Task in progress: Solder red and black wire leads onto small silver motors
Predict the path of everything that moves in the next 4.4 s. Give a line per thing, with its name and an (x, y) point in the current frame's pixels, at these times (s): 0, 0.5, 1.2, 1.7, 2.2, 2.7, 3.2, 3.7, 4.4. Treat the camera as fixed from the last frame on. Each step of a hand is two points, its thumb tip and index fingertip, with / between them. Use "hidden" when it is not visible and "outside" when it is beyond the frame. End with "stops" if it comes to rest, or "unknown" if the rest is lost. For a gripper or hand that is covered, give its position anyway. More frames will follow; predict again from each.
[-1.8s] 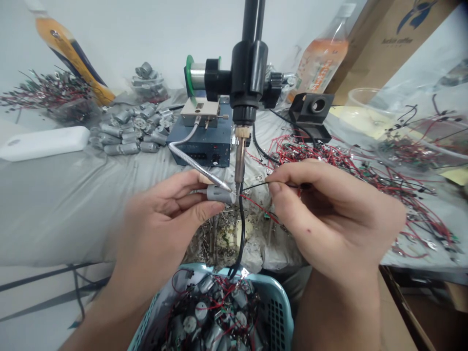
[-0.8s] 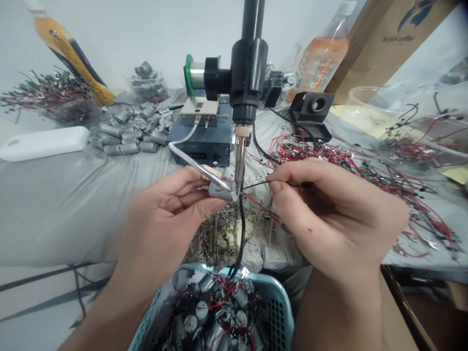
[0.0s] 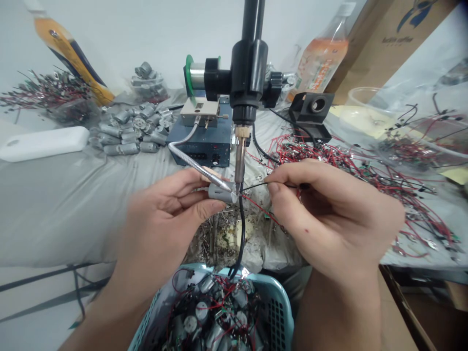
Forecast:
small silver motor: (221, 193) (220, 194) (220, 195) (220, 197) (218, 199) (216, 200) (208, 211) (202, 240) outside
red and black wire lead: (257, 185) (257, 186) (257, 188) (256, 190) (255, 199) (263, 206) (262, 212) (270, 238) outside
left hand: (228, 200)/(220, 177) (227, 200)/(221, 176) (229, 201)/(221, 176) (227, 203)/(219, 181) (223, 204)/(218, 185) (215, 206)/(217, 190) (210, 217)/(205, 195) (208, 239)/(204, 217) (267, 325)/(279, 295)
right hand: (274, 187)/(269, 196) (277, 187)/(267, 194) (277, 189)/(270, 199) (275, 195)/(271, 203) (270, 205)/(270, 217) (280, 210)/(268, 193) (290, 216)/(280, 186) (307, 251)/(284, 219) unknown

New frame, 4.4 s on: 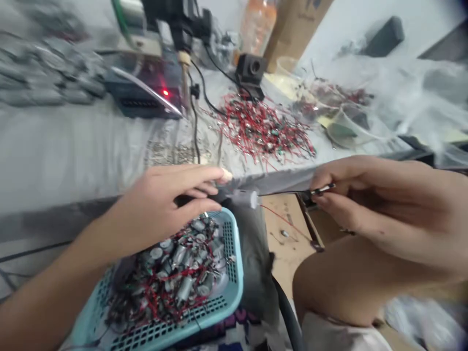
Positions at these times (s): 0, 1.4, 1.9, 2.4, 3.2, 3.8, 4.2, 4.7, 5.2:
small silver motor: (245, 199) (285, 237) stops
light blue plastic basket of wired motors: (167, 278) (176, 280) (201, 295) (187, 306) (196, 317) stops
small silver motor: hidden hidden hidden hidden hidden (176, 289) (179, 278) (175, 291) (168, 302)
left hand: (218, 200)/(225, 186) (124, 249)/(128, 236) (135, 257)/(140, 245) (120, 277)/(123, 274) (172, 284)/(179, 282) (174, 303)/(175, 288) (171, 279)/(183, 265) (176, 297)/(187, 292) (160, 303)/(170, 297)
right hand: (312, 199)/(315, 201) (232, 234)/(237, 240) (258, 249)/(258, 247) (244, 264)/(251, 274) (240, 268)/(236, 250) (199, 302)/(182, 293) (201, 301)/(185, 290) (204, 291)/(187, 274) (203, 295)/(191, 282)

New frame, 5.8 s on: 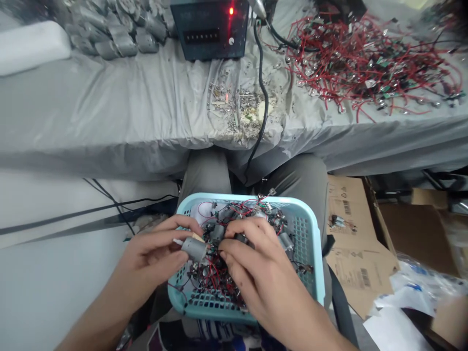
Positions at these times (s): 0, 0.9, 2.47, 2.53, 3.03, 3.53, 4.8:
small silver motor: (194, 249) (221, 236) (113, 248) (142, 238) (202, 123) (229, 103) (251, 76)
red and black wire lead: (216, 254) (236, 238) (237, 266) (250, 254) (302, 130) (279, 132) (294, 104)
left hand: (189, 242)/(197, 248) (217, 241)/(226, 237) (123, 244)/(124, 242) (145, 232)/(149, 221) (203, 119)/(198, 105) (233, 97)/(215, 96) (257, 67)/(242, 80)
right hand: (230, 252)/(216, 259) (239, 234)/(238, 249) (278, 282)/(285, 297) (298, 269)/(301, 280) (422, 104)/(418, 40) (418, 26)/(384, 43) outside

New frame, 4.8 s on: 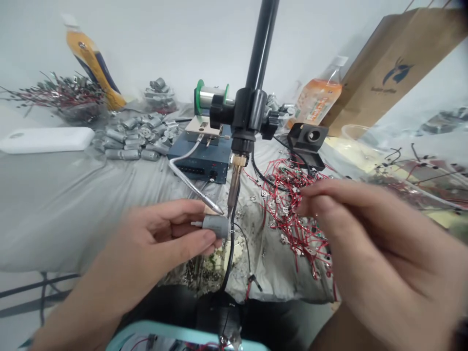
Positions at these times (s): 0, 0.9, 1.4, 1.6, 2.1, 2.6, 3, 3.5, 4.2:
small silver motor: (215, 226) (210, 221) (212, 221) (213, 223) (214, 219) stops
red and black wire lead: (251, 280) (248, 271) (248, 268) (248, 274) (254, 205) (250, 208) (246, 214) (242, 216) (240, 215)
left hand: (216, 232)/(211, 217) (207, 219)/(207, 216) (216, 230)/(212, 211) (212, 227)/(211, 217) (209, 218)/(207, 211) (212, 218)/(213, 213) (215, 218)/(217, 214) (211, 219)/(213, 214) (210, 218)/(213, 207)
right hand: (321, 200)/(308, 192) (279, 196)/(263, 193) (282, 197)/(267, 194) (272, 201)/(267, 179) (273, 206)/(259, 212) (272, 207)/(259, 215) (268, 213)/(262, 223) (257, 218)/(253, 226) (258, 219)/(252, 228)

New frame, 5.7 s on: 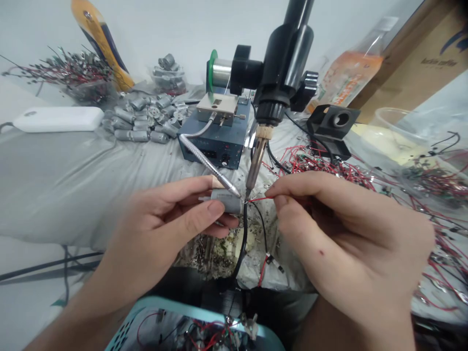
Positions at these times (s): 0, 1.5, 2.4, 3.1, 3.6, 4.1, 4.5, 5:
left hand: (224, 203)/(228, 185) (228, 203)/(233, 193) (236, 197)/(234, 185) (226, 197)/(233, 202) (224, 202)/(230, 188) (229, 197)/(229, 191) (235, 192)/(234, 196) (234, 189)/(238, 189)
right hand: (282, 203)/(272, 213) (279, 207)/(271, 215) (283, 204)/(273, 215) (280, 204)/(273, 214) (278, 202)/(274, 214) (289, 198)/(274, 209) (292, 203)/(280, 207) (294, 197)/(278, 206)

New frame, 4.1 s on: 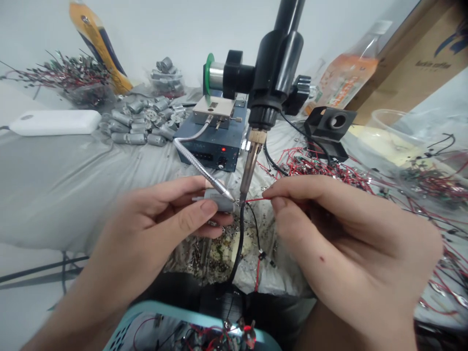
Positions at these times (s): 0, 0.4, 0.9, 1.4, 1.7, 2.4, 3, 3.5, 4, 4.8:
small silver motor: (219, 201) (220, 200) (224, 198) stops
left hand: (223, 201)/(225, 195) (229, 196)/(229, 200) (229, 193)/(233, 193) (229, 189)/(236, 193) (230, 190)/(239, 186) (228, 192)/(239, 189) (226, 193)/(239, 188) (236, 185)/(238, 174) (229, 191)/(239, 186) (227, 190)/(238, 186)

